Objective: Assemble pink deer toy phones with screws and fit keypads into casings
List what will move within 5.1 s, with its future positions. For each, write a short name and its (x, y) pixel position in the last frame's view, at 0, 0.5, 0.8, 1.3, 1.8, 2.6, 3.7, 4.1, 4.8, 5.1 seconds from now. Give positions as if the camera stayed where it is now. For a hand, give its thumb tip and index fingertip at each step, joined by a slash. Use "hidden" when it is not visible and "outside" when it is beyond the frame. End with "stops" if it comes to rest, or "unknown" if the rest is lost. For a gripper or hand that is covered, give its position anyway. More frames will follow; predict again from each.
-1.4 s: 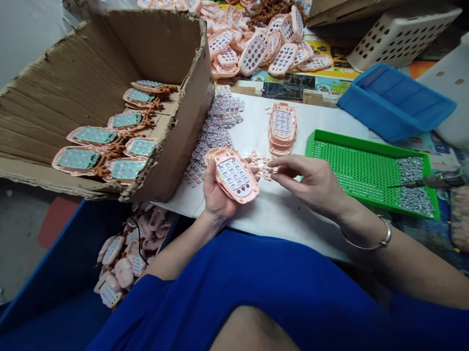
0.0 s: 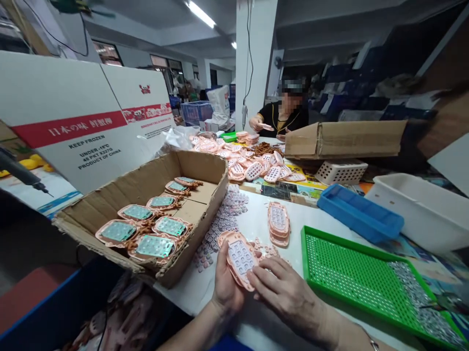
pink toy phone casing: (243, 261) (264, 222) (281, 217) (277, 217) stops
pink toy phone casing: (229, 242) (238, 247) (241, 236) (230, 226) (257, 252) (246, 237) (246, 241) (236, 231) (240, 234) (242, 236)
white toy phone keypad: hidden hidden hidden hidden hidden (246, 234) (246, 240) (236, 231) (241, 233) (243, 234)
left hand: (230, 238)/(247, 245) (226, 224)/(242, 232) (230, 216)/(243, 221) (211, 211)/(237, 206) (257, 226)/(277, 247) (228, 218)/(245, 210) (231, 222)/(252, 220) (215, 216)/(244, 212) (219, 216)/(250, 214) (221, 218)/(250, 215)
right hand: (258, 289)/(248, 278) (274, 241)/(267, 238) (283, 221)/(286, 228) (265, 223)/(264, 225) (248, 209)/(243, 209) (252, 227)/(249, 223) (246, 243)/(242, 240) (274, 240)/(270, 242) (279, 256)/(282, 263) (271, 246)/(269, 246)

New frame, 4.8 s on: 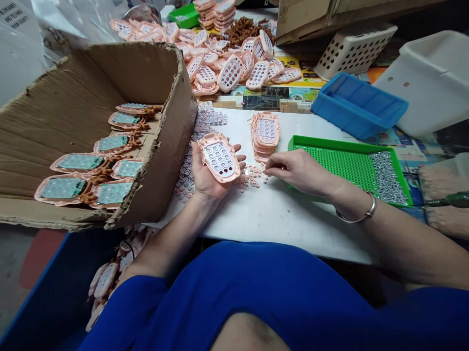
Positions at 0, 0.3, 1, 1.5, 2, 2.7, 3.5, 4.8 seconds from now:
pink toy phone casing: (219, 158) (221, 160) (221, 159) (218, 158) (232, 145) (267, 120) stops
white toy phone keypad: (218, 156) (221, 158) (221, 157) (220, 157) (233, 144) (252, 131) (269, 119) (269, 119)
left hand: (188, 143)/(229, 131) (191, 145)/(229, 134) (191, 147)/(226, 132) (194, 147)/(226, 137) (197, 144)/(232, 136) (206, 133)/(229, 133) (204, 129)/(218, 128) (212, 126)/(208, 121)
right hand: (265, 172)/(268, 177) (255, 163)/(254, 163) (233, 166)/(230, 170) (229, 175)/(228, 176) (242, 169)/(238, 170) (248, 101)/(246, 109) (216, 75)/(222, 80) (251, 73)/(250, 78)

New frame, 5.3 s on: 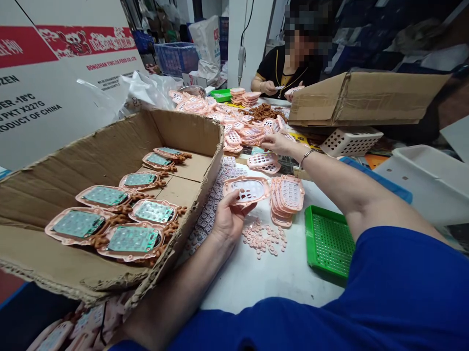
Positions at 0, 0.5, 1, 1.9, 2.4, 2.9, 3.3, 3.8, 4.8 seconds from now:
bunch of pink phone casings: (247, 190) (245, 196) (245, 203) (241, 199) (246, 202) (237, 193) (246, 194) (245, 185) (245, 201)
left hand: (240, 190)/(238, 189) (237, 190)/(231, 182) (234, 189)/(236, 186) (225, 181)/(234, 178) (232, 184)/(239, 178) unknown
right hand: (258, 146)/(260, 146) (256, 172)/(252, 160) (253, 158)/(258, 151) (235, 209)/(230, 184) (246, 195)/(240, 180) (240, 210)/(230, 210) (239, 205)/(235, 180) (238, 191)/(238, 171) (240, 209)/(233, 189)

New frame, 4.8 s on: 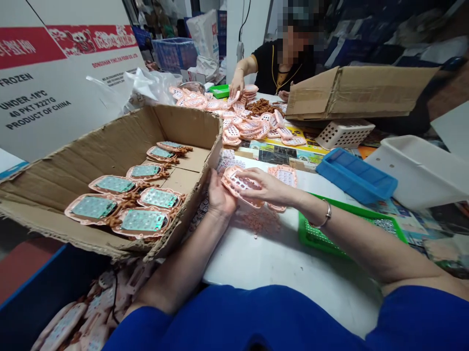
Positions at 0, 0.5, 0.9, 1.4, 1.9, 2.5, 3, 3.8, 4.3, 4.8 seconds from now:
bunch of pink phone casings: (243, 186) (240, 174) (237, 181) (241, 186) (244, 189) (240, 187) (245, 186) (244, 185) (243, 187) (244, 183)
left hand: (217, 167)/(233, 163) (233, 166)/(238, 160) (216, 168)/(234, 161) (238, 180)/(237, 170) (240, 182)/(243, 176) (236, 178)/(237, 173) (230, 163)/(238, 166) (237, 176)/(242, 169) (225, 166)/(238, 164) (232, 169)/(242, 170)
right hand: (238, 193)/(232, 177) (233, 181)/(233, 164) (234, 183)/(233, 169) (241, 143)/(248, 154) (239, 138)/(241, 134) (246, 141)/(245, 140) (222, 166)/(227, 167) (245, 133)/(242, 137) (229, 181)/(230, 187) unknown

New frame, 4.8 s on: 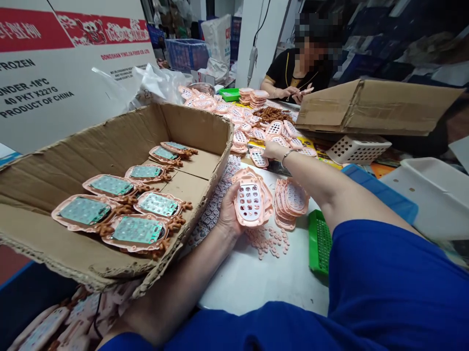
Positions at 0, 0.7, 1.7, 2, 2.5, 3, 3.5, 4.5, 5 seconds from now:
bunch of pink phone casings: (253, 197) (257, 216) (246, 317) (236, 284) (230, 278) (229, 264) (228, 264) (240, 271) (240, 275)
pink toy phone casing: (250, 199) (256, 211) (247, 303) (235, 270) (229, 264) (229, 252) (228, 251) (243, 259) (244, 263)
white toy phone keypad: hidden hidden hidden hidden hidden (263, 225) (276, 254) (245, 262) (244, 260)
left hand: (241, 180)/(251, 182) (239, 192)/(259, 188) (224, 280)/(241, 268) (216, 261)/(235, 248) (209, 264)/(229, 245) (210, 252)/(225, 234) (212, 253)/(225, 228) (231, 256)/(236, 235) (231, 261)/(235, 237)

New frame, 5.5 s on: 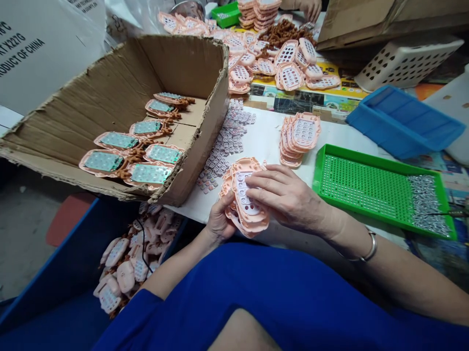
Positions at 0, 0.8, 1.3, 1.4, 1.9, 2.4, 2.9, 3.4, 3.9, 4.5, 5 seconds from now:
bunch of pink phone casings: (245, 201) (246, 201) (240, 196) (236, 195) (238, 192) (241, 191) (242, 195) (239, 197) (243, 196) (244, 190) (236, 195)
pink toy phone casing: (248, 193) (250, 195) (241, 185) (236, 185) (239, 183) (240, 180) (244, 181) (242, 180) (248, 181) (309, 126) (305, 126)
white toy phone keypad: (247, 188) (248, 190) (240, 182) (236, 182) (239, 180) (239, 177) (244, 178) (241, 177) (247, 179) (310, 124) (305, 124)
left hand: (236, 190)/(242, 175) (238, 188)/(241, 176) (224, 180)/(236, 175) (218, 179)/(231, 173) (220, 174)/(230, 170) (222, 174)/(232, 167) (227, 176)/(236, 163) (225, 173)/(236, 164) (230, 174)/(239, 164) (227, 174)/(238, 168) (217, 183)/(228, 171)
right hand: (254, 198)/(244, 196) (254, 194)/(240, 186) (292, 170)/(274, 161) (309, 159)/(297, 154) (288, 180)/(288, 185) (286, 179)/(289, 185) (257, 196)/(255, 199) (246, 219)/(246, 205) (251, 206)/(256, 208) (304, 138)/(302, 147) (250, 137)/(247, 142)

